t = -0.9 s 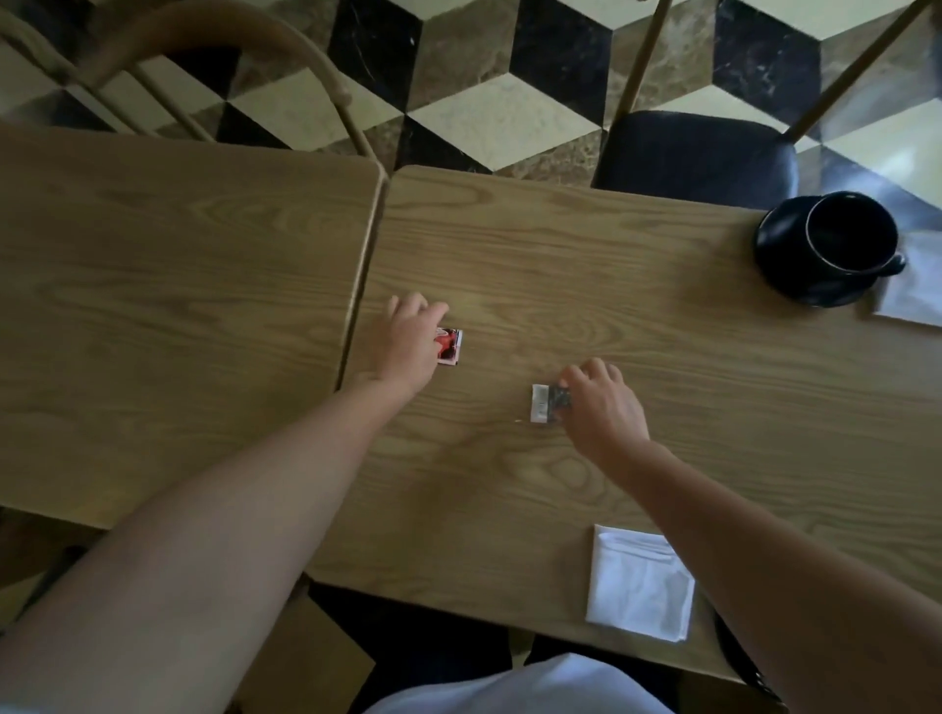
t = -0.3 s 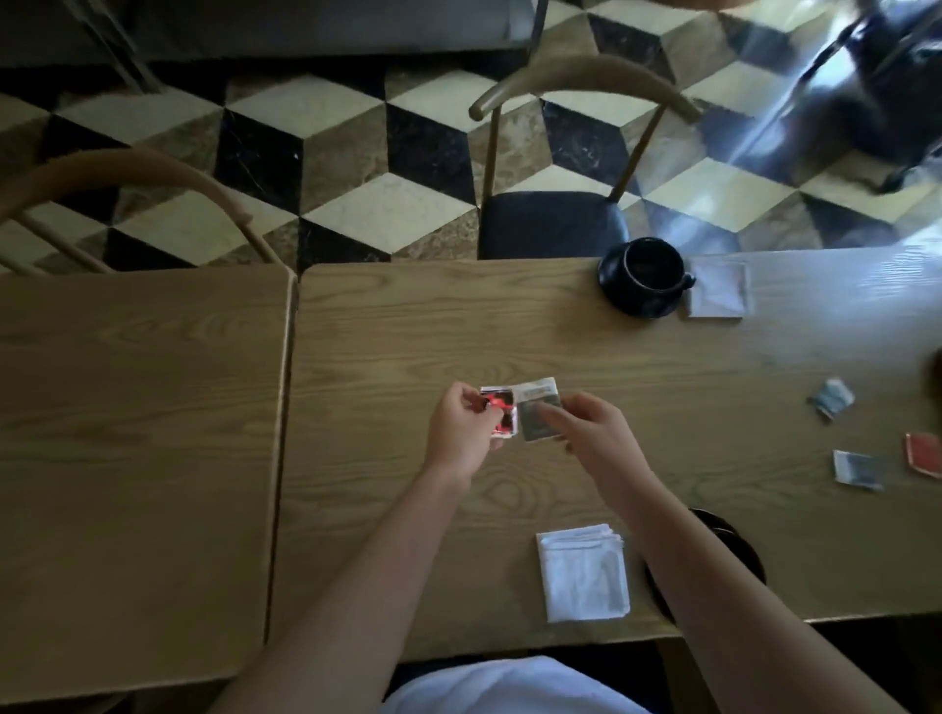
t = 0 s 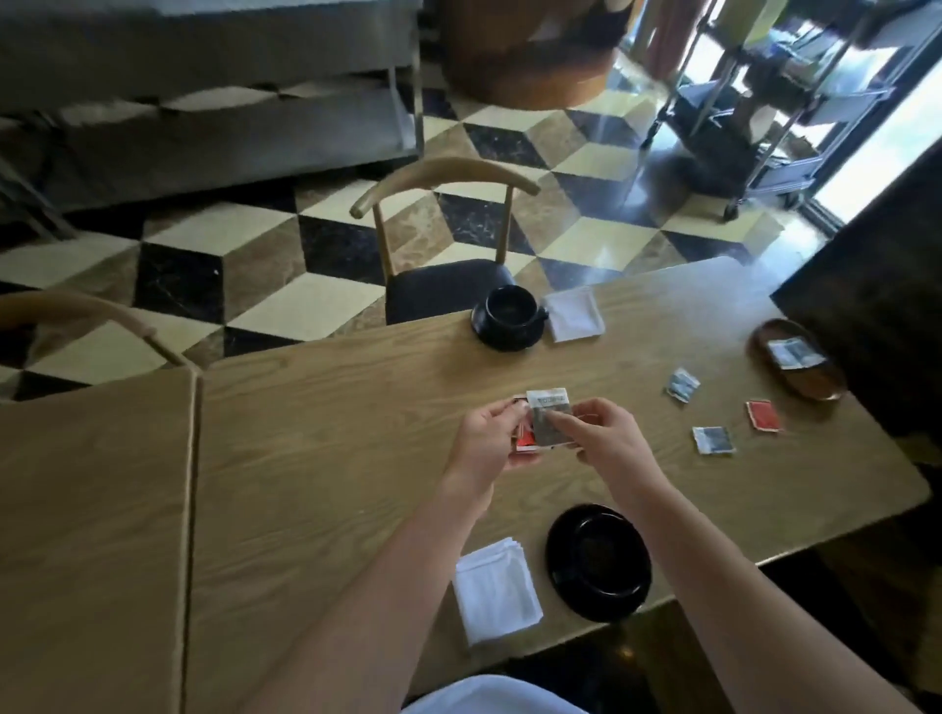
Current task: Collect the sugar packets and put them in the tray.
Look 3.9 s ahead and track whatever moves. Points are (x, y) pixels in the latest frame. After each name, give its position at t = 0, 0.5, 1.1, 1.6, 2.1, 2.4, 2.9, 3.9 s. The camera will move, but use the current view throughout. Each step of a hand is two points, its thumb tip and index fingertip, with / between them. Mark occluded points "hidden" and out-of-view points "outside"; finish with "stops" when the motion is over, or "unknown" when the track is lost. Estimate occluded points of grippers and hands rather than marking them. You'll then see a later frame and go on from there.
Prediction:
gray and white sugar packet: (549, 418) (858, 509) (901, 518) (724, 471) (688, 450) (692, 449) (700, 454) (729, 439)
gray and white sugar packet: (714, 440) (714, 440) (714, 440) (714, 440) (707, 443) (705, 415) (678, 394) (761, 415)
left hand: (524, 409)/(538, 408) (867, 510)/(865, 497) (908, 511)/(880, 504) (721, 465)/(721, 462) (686, 445)/(679, 443) (689, 444)/(683, 442) (694, 449)/(691, 444) (730, 439)/(723, 433)
right hand: (548, 412)/(560, 417) (859, 504)/(873, 509) (925, 510)/(904, 508) (768, 454)/(767, 466) (714, 436)/(710, 428) (712, 413)/(709, 411) (680, 387)/(667, 382) (756, 413)/(763, 412)

